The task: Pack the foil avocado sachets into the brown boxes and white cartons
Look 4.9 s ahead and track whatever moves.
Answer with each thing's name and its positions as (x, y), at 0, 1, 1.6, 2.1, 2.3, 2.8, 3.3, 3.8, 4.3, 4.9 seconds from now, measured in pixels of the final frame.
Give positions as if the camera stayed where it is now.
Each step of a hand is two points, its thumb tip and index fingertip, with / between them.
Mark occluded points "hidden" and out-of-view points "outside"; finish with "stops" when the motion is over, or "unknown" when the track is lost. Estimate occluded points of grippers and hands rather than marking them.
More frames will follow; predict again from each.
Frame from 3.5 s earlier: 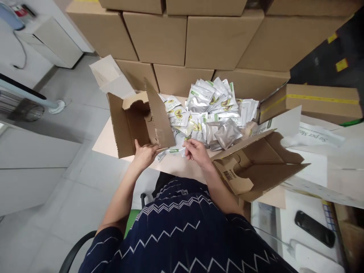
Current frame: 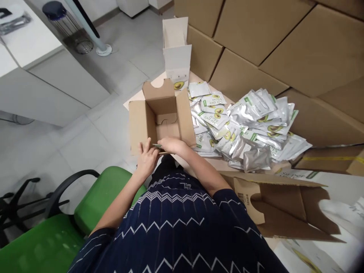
foil avocado sachet: (160, 148) (169, 151) (171, 149) (171, 149) (172, 149) (173, 148) (173, 151) hidden hidden hidden
foil avocado sachet: hidden hidden (209, 121) (211, 122) (208, 120) (239, 78) (163, 135) (162, 144) (165, 143) (169, 143)
left hand: (160, 155)/(160, 154) (164, 154)/(164, 156) (165, 153)/(164, 155) (166, 153)/(165, 155) (165, 153)/(164, 155) (166, 154)/(165, 155) (167, 155)/(168, 158) (167, 154)/(165, 153) (165, 151)/(164, 143) (167, 152)/(167, 148)
right hand: (161, 150)/(162, 150) (204, 106)/(197, 108) (210, 125)/(214, 118) (213, 124)/(219, 116) (212, 126)/(214, 119) (226, 109)/(237, 96) (167, 132)/(164, 133) (161, 142)/(161, 145) (160, 143)/(154, 142) (213, 136)/(211, 126)

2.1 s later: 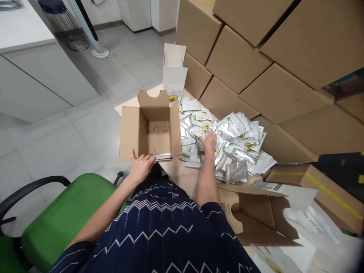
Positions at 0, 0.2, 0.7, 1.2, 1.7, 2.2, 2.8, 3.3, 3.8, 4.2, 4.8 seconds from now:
open brown cardboard box: (155, 130) (155, 130) (155, 129) (158, 129) (155, 128) (154, 127) (154, 128) (154, 128) (154, 127) (152, 127) (133, 127)
foil avocado sachet: (200, 135) (198, 133) (226, 102) (157, 142) (153, 151) (156, 151) (160, 151) (160, 151) (162, 152) hidden hidden
foil avocado sachet: hidden hidden (203, 140) (203, 140) (203, 140) (203, 140) (204, 138) (205, 131) (191, 108) (158, 135) (148, 140)
left hand: (156, 161)/(154, 163) (156, 161)/(153, 163) (156, 161)/(154, 163) (157, 163)/(157, 166) (157, 162)/(155, 161) (155, 158)/(155, 150) (157, 159)/(157, 156) (157, 160)/(157, 157) (156, 158)/(158, 156) (155, 159)/(158, 158) (128, 158)/(132, 158)
right hand: (202, 137)/(207, 130) (201, 139)/(203, 132) (215, 125)/(224, 116) (161, 140)/(157, 141) (152, 149)/(152, 152) (153, 150)/(147, 148) (201, 148)/(200, 139) (214, 135)/(211, 133) (201, 125)/(200, 117) (160, 140)/(157, 140) (131, 149)/(131, 151)

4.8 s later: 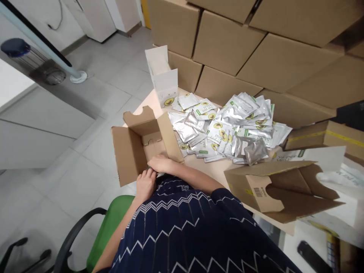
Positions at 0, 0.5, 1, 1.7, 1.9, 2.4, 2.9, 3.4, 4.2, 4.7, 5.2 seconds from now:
open brown cardboard box: (147, 146) (152, 137) (152, 138) (152, 138) (153, 138) (154, 138) (159, 139) (161, 136) stops
foil avocado sachet: (167, 155) (161, 159) (169, 157) (167, 156) (167, 156) (168, 155) (171, 156) (171, 153) (170, 155) hidden hidden
foil avocado sachet: hidden hidden hidden (189, 141) (188, 139) (197, 133) (217, 130) (204, 129) (177, 105) (163, 145) (167, 152)
left hand: (154, 176)/(156, 174) (163, 165)/(165, 162) (162, 166)/(164, 164) (162, 166)/(164, 164) (161, 166)/(165, 164) (163, 166)/(166, 164) (165, 166)/(169, 165) (168, 164)/(171, 163) (168, 164)/(171, 163) (173, 163)/(172, 161) (162, 149)/(163, 150)
right hand: (154, 167)/(153, 168) (165, 163)/(163, 162) (193, 125)/(186, 122) (198, 135)/(197, 130) (176, 151)/(176, 140) (198, 133)/(197, 128) (225, 135)/(229, 131) (190, 145)/(195, 130) (190, 116)/(189, 110) (171, 147)/(169, 148) (172, 150)/(168, 150)

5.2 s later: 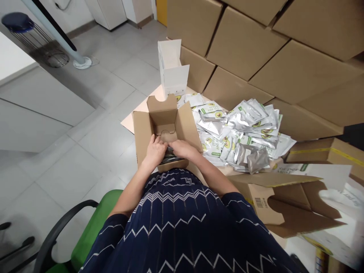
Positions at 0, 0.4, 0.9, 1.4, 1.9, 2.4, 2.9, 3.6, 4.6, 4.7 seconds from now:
foil avocado sachet: (168, 151) (172, 155) (176, 150) (176, 149) (177, 149) (177, 148) (178, 149) hidden hidden hidden
foil avocado sachet: (210, 146) (210, 146) (209, 144) (204, 142) (205, 133) (199, 132) (207, 96) (170, 144) (173, 146) (173, 145)
left hand: (164, 147)/(165, 148) (165, 150)/(165, 150) (167, 153)/(170, 153) (169, 153)/(171, 152) (169, 152)/(171, 151) (172, 151)/(173, 147) (169, 153)/(172, 154) (164, 148)/(165, 136) (165, 153)/(167, 152) (165, 153)/(167, 152)
right hand: (174, 149)/(170, 149) (172, 146)/(171, 149) (209, 136)/(208, 134) (202, 143)/(214, 138) (207, 138)/(210, 131) (199, 136)/(198, 131) (219, 108)/(213, 103) (171, 145)/(168, 147) (217, 129)/(216, 128) (218, 124)/(217, 125)

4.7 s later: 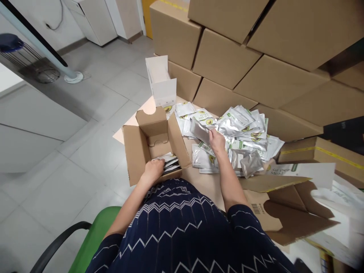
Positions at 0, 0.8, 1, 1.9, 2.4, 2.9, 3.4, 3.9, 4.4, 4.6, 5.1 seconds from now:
foil avocado sachet: (200, 131) (192, 151) (198, 143) (146, 148) (166, 143) (158, 152) (167, 154) stops
foil avocado sachet: hidden hidden hidden hidden hidden hidden (208, 136) (199, 136) (192, 139) (189, 138) (191, 109)
left hand: (159, 165)/(162, 164) (159, 165)/(162, 164) (159, 164)/(162, 163) (162, 163)/(166, 160) (163, 163)/(166, 162) (158, 158)/(158, 156) (157, 158)/(159, 155) (160, 159)/(162, 159) (159, 159)/(162, 159) (160, 159)/(162, 159) (162, 161)/(165, 158)
right hand: (209, 132)/(208, 132) (192, 154)/(189, 152) (205, 144)/(200, 140) (159, 147)/(151, 149) (176, 140)/(172, 142) (163, 156)/(162, 156) (168, 140)/(164, 141) (205, 140)/(204, 136) (198, 143)/(198, 140) (190, 141)/(193, 135) (201, 119)/(196, 115)

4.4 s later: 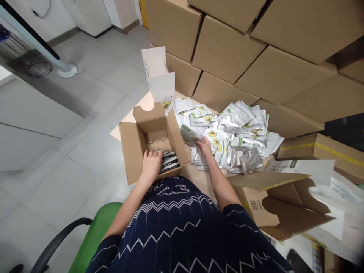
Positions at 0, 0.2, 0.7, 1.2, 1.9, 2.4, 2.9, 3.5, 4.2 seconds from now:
foil avocado sachet: (191, 136) (189, 135) (191, 105) (154, 146) (161, 149) stops
foil avocado sachet: hidden hidden hidden hidden hidden hidden (183, 123) (190, 137) (188, 110)
right hand: (197, 140)/(198, 137) (190, 138)/(192, 132) (201, 116)/(195, 112) (160, 142)/(157, 144) (162, 147)/(156, 150) (173, 117)/(169, 118) (187, 132)/(186, 125) (197, 137)/(197, 135) (206, 113)/(199, 108)

